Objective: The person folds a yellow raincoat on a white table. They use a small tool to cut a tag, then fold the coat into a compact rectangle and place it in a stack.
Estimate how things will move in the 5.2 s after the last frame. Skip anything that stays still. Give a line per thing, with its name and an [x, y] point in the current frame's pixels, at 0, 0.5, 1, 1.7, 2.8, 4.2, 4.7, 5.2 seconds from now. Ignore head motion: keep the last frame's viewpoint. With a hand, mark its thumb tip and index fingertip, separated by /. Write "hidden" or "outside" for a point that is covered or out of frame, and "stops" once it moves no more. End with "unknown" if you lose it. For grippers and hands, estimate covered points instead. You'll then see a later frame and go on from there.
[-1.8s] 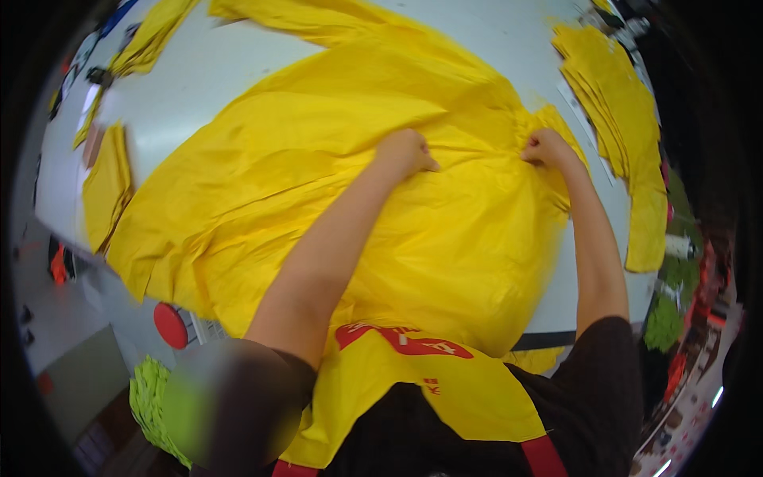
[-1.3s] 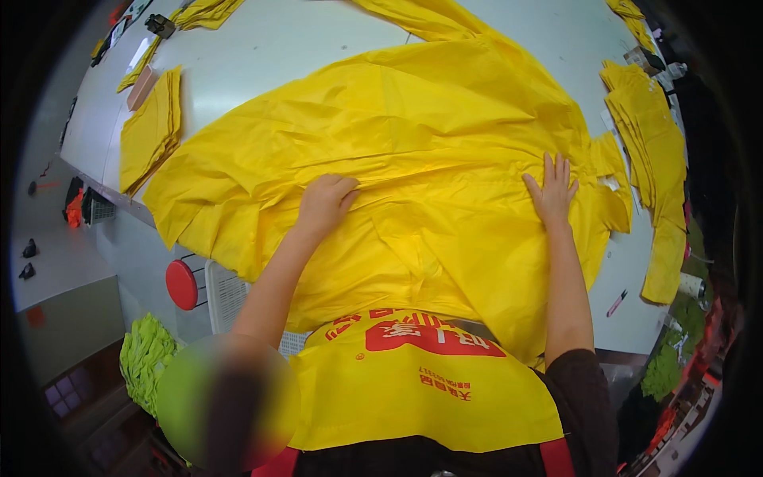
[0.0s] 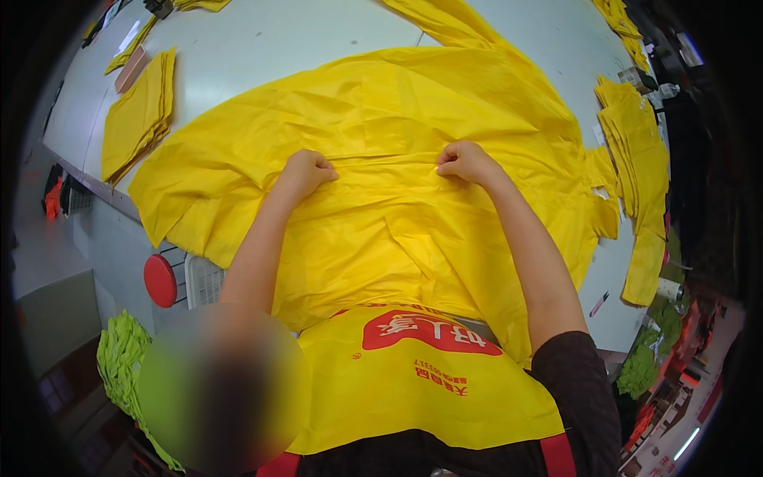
yellow raincoat: [387, 179] [379, 176] [365, 185] [391, 160] [386, 169] [388, 162] [389, 167] [461, 165]
left hand: [334, 174]/[327, 174] [341, 171]/[332, 165] [255, 228]/[230, 218] [321, 116]/[324, 128] [337, 177]/[331, 177] [346, 150]/[340, 148] [347, 152]/[339, 153] [325, 140]/[318, 141]
right hand: [440, 171]/[444, 168] [447, 170]/[450, 164] [461, 179]/[480, 150] [474, 150]/[476, 125] [363, 168]/[362, 158] [353, 149]/[357, 146] [354, 150]/[359, 147] [379, 172]/[380, 159]

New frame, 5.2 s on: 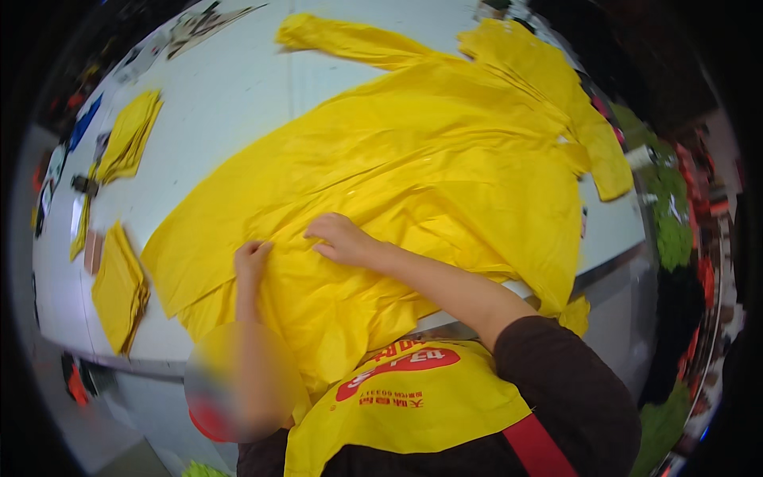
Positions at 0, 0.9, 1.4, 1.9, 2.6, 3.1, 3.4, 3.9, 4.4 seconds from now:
yellow raincoat: [387, 197] [370, 190] [323, 245] [305, 370] outside [374, 209] [378, 183] [352, 207] [340, 217]
left hand: [270, 243]/[266, 246] [502, 262]/[472, 227] [407, 317]/[394, 296] outside unknown
right hand: [321, 246]/[315, 236] [532, 168]/[525, 163] [453, 231]/[445, 197] [394, 191]/[376, 175] outside [612, 278]/[590, 240] [573, 226]/[570, 213] [573, 256]/[585, 250] [562, 263]/[573, 244]

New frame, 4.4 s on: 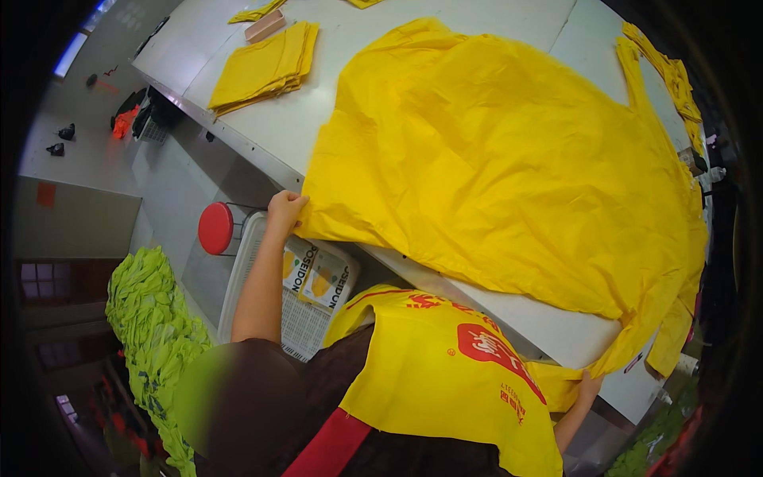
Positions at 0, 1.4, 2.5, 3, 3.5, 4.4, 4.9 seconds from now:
yellow raincoat: [507, 179] [521, 170] [500, 167] [494, 147] [481, 110] [549, 186] [551, 206]
left hand: [306, 198]/[299, 202] [265, 164]/[266, 166] [296, 152]/[280, 148] [406, 18]/[387, 21] outside [423, 149]/[420, 120] [354, 160]/[343, 138]
right hand: [588, 371]/[604, 367] [580, 391]/[580, 391] [596, 300]/[605, 299] [623, 137]/[616, 122] [626, 131]/[627, 130] [600, 230]/[618, 226] [621, 311]/[634, 317]

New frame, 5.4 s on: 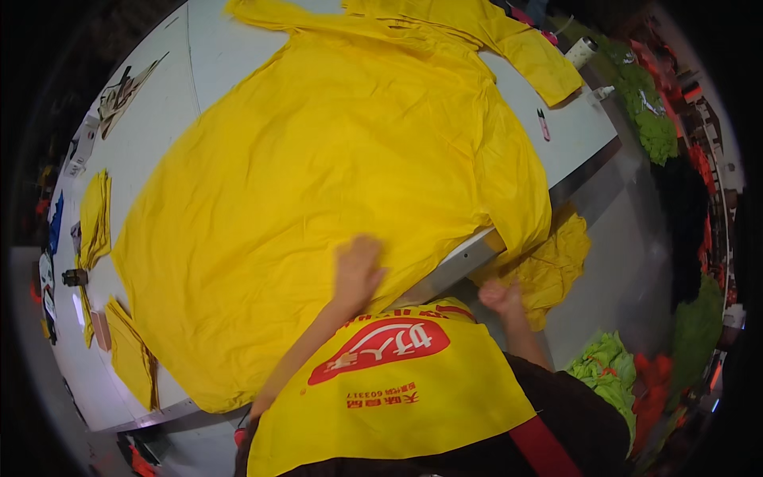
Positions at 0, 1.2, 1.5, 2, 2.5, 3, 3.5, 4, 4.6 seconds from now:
yellow raincoat: [328, 197] [268, 227] [283, 215] [317, 206] [298, 210] [276, 237] [276, 240] [274, 246] [260, 255]
left hand: [377, 273]/[373, 247] [222, 319]/[205, 322] [215, 226]/[204, 228] [280, 373]/[275, 367] [241, 365]/[251, 369] [244, 322]/[242, 316] [248, 373]/[237, 376] [248, 392]/[248, 382] [180, 384]/[165, 394]
right hand: [518, 267]/[503, 272] [475, 217]/[464, 195] [476, 217]/[464, 193] [483, 182]/[481, 171] [471, 94]/[477, 94] [428, 246]/[409, 212] [472, 239]/[447, 225] [479, 217]/[458, 220] [481, 154]/[469, 152]

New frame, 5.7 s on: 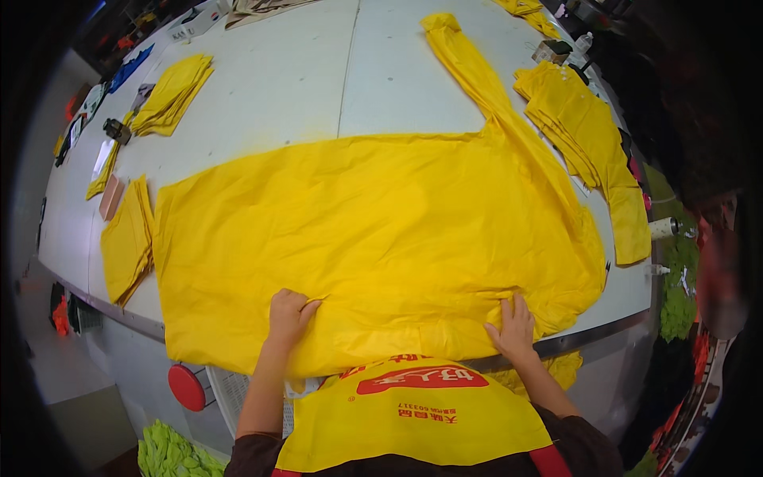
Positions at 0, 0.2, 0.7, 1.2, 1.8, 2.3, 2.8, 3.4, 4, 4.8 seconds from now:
yellow raincoat: [381, 250] [380, 245] [383, 228] [407, 212] [395, 231] [368, 246] [374, 245] [364, 241] [356, 237] [356, 243]
left hand: [316, 308]/[306, 306] [313, 293]/[302, 293] [479, 189]/[476, 157] [486, 188]/[478, 149] [302, 255]/[280, 244] [188, 182]/[196, 190] [217, 198]/[218, 208] [228, 222]/[229, 238] [245, 168]/[240, 180] [252, 181]/[246, 170]
right hand: [491, 320]/[506, 300] [501, 283]/[512, 280] [466, 94]/[478, 88] [487, 85]/[483, 75] [546, 218]/[549, 196] [571, 207]/[572, 188] [559, 230]/[555, 204] [475, 152]/[474, 148] [428, 188]/[437, 158] [493, 161]/[490, 148]

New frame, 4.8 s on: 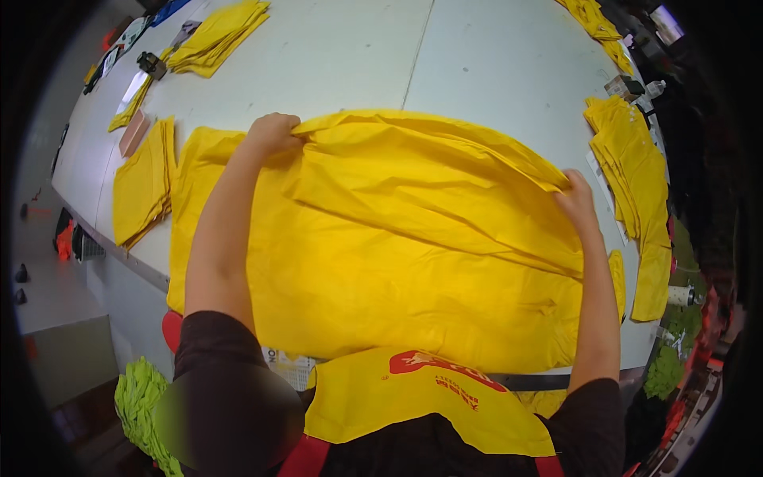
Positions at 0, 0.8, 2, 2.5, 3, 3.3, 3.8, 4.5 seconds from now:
yellow raincoat: [399, 238] [370, 262] [350, 243] [334, 250] [389, 260] [376, 269] [379, 253] [414, 265]
left hand: [298, 143]/[293, 130] [286, 300]/[281, 279] [203, 230]/[203, 224] [201, 235]/[205, 210] [302, 248]/[293, 231] [296, 277]/[295, 260] [288, 280]/[259, 259] [262, 327]/[257, 319]
right hand: [557, 191]/[558, 177] [527, 325]/[524, 306] [252, 264]/[257, 251] [221, 270]/[230, 246] [280, 344]/[283, 334] [275, 218]/[280, 218] [273, 231]/[289, 225] [188, 242]/[189, 233]

